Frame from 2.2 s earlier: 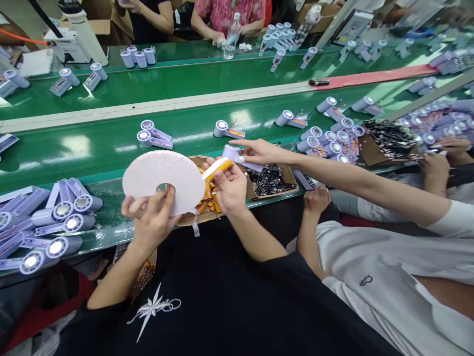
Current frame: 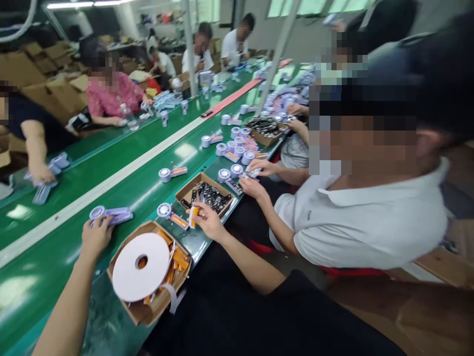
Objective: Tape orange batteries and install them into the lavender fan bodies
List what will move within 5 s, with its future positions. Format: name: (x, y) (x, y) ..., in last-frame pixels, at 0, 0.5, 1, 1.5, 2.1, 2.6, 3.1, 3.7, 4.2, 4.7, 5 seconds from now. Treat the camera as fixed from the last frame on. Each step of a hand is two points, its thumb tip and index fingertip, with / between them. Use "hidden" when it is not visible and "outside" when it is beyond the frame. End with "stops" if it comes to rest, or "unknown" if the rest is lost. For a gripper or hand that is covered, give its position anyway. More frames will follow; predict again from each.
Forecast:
white tape roll: (141, 265) (141, 265) (141, 265) (141, 265) (141, 265) (141, 265) (141, 265) (143, 272) (40, 324) (108, 325) (135, 315)
orange battery: (194, 215) (193, 217) (192, 214) (189, 211) (165, 174) (166, 174) (168, 178) (173, 186) stops
lavender fan body: (111, 220) (116, 222) (128, 199) (154, 180) (160, 180) (161, 176) (159, 170) (167, 185) stops
left hand: (114, 223)/(118, 216) (119, 228)/(117, 232) (131, 191)/(130, 194) (154, 184)/(154, 184) (162, 176)/(161, 176) (163, 170)/(161, 173) (160, 176)/(162, 172) (140, 305)/(147, 269) (127, 318)/(76, 315) (145, 340)/(114, 328) (150, 339)/(141, 314)
right hand: (189, 217)/(190, 205) (187, 218)/(187, 204) (187, 217)/(187, 205) (185, 219)/(186, 207) (167, 179)/(164, 172) (166, 180)/(163, 175) unknown

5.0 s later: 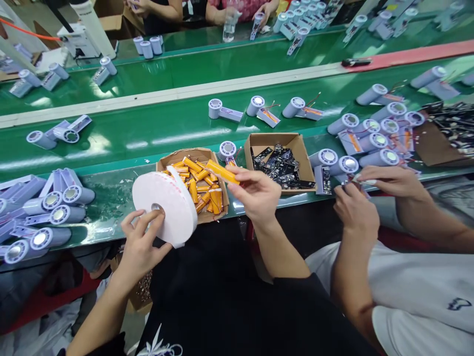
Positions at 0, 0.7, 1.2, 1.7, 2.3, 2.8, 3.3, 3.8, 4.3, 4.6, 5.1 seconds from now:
white tape roll: (163, 208) (183, 214) (181, 206) (184, 194) (187, 183) (187, 183) (187, 183) (187, 183) (187, 183) (187, 183) (178, 166)
orange battery: (223, 173) (234, 206) (226, 199) (302, 138) (305, 203) (269, 155) (196, 132) (197, 133) (209, 128) (220, 124) (220, 124)
lavender fan body: (222, 110) (222, 110) (222, 110) (222, 110) (255, 100) (182, 129) (186, 135) (191, 132) (201, 126) (210, 121) (210, 121)
left hand: (164, 231)/(169, 211) (173, 234)/(185, 222) (167, 225)/(191, 213) unknown
right hand: (226, 185)/(231, 180) (215, 202)/(222, 189) (226, 214)/(215, 191) (293, 146)/(288, 143) (304, 198)/(320, 196) (262, 155)/(275, 140) (192, 136)/(191, 127) (196, 140)/(193, 131) (185, 123)/(186, 128) (224, 183)/(227, 194) (200, 235)/(195, 216)

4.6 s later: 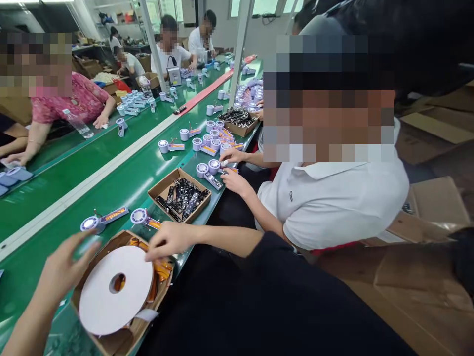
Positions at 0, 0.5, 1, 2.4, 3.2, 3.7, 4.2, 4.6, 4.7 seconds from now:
white tape roll: (117, 288) (90, 290) (68, 334) (128, 284) (124, 286) stops
orange battery: hidden hidden hidden (171, 179) (168, 207) (81, 235) (99, 233) (104, 228) (107, 226)
lavender fan body: outside outside outside outside (57, 267) (71, 255) (77, 253) stops
left hand: (99, 245)/(100, 227) (107, 324)/(91, 301) outside/(61, 347) (150, 327)/(131, 292) (64, 278)/(77, 253) (83, 255)/(87, 251) (82, 242)/(88, 241) (76, 244)/(84, 242) (72, 244)/(82, 240)
right hand: (140, 265)/(154, 266) (149, 337)/(144, 315) (130, 269)/(132, 267) (153, 192)/(150, 185) (149, 230)/(154, 205) (65, 252)/(65, 236) (94, 243)/(88, 241) (96, 248)/(104, 243) (70, 243)/(85, 239)

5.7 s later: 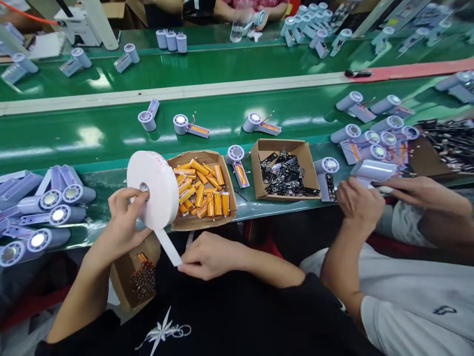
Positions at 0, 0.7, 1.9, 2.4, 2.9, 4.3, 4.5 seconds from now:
white tape roll: (152, 190) (151, 195) (189, 211) (183, 183) (183, 183) (186, 183) (178, 180)
orange battery: hidden (215, 184) (235, 169) (286, 171) (234, 129) (208, 129) (208, 129)
lavender fan body: (149, 117) (149, 117) (149, 117) (169, 106) (166, 130) (197, 126) (197, 126)
left hand: (152, 217)/(154, 193) (149, 219)/(156, 199) (206, 247)/(202, 222) (185, 120)/(179, 114) (168, 139)/(169, 137) (184, 203)/(197, 180) (172, 210)/(189, 190)
right hand: (180, 272)/(194, 272) (208, 191)/(204, 182) (239, 168)/(238, 149) (275, 177)/(299, 161) (226, 140)/(234, 119) (220, 167)/(213, 165) (216, 195)/(215, 192)

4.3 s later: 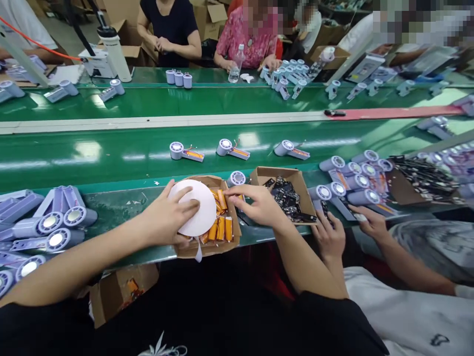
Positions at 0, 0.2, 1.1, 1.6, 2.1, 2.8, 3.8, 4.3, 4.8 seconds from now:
white tape roll: (192, 207) (184, 204) (156, 220) (170, 214) (201, 227) (195, 225) stops
orange battery: hidden hidden (211, 226) (228, 227) (225, 206) (220, 175) (163, 149) (170, 153) (177, 149)
lavender fan body: hidden hidden hidden hidden hidden (148, 160) (160, 160) (167, 164) (168, 163)
left hand: (188, 226)/(202, 203) (176, 234)/(194, 213) (156, 243)/(163, 225) (165, 241)/(183, 223) (189, 259)/(192, 221) (137, 169)/(148, 161) (158, 162)/(163, 164) (168, 162)/(169, 166) unknown
right hand: (226, 194)/(219, 191) (223, 221)/(221, 217) (205, 230)/(202, 223) (214, 226)/(205, 201) unknown

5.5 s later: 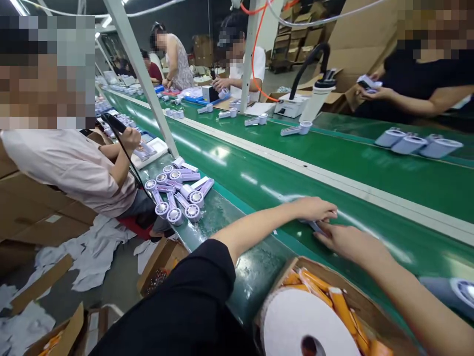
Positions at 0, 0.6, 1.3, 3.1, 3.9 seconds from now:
white tape roll: (307, 329) (309, 340) hidden hidden (323, 327)
orange battery: (397, 261) (463, 320) stops
lavender fan body: (315, 223) (436, 295) stops
left hand: (335, 214)/(333, 221) (267, 334)/(312, 349) unknown
right hand: (312, 231)/(314, 230) outside (298, 345)/(298, 343) unknown

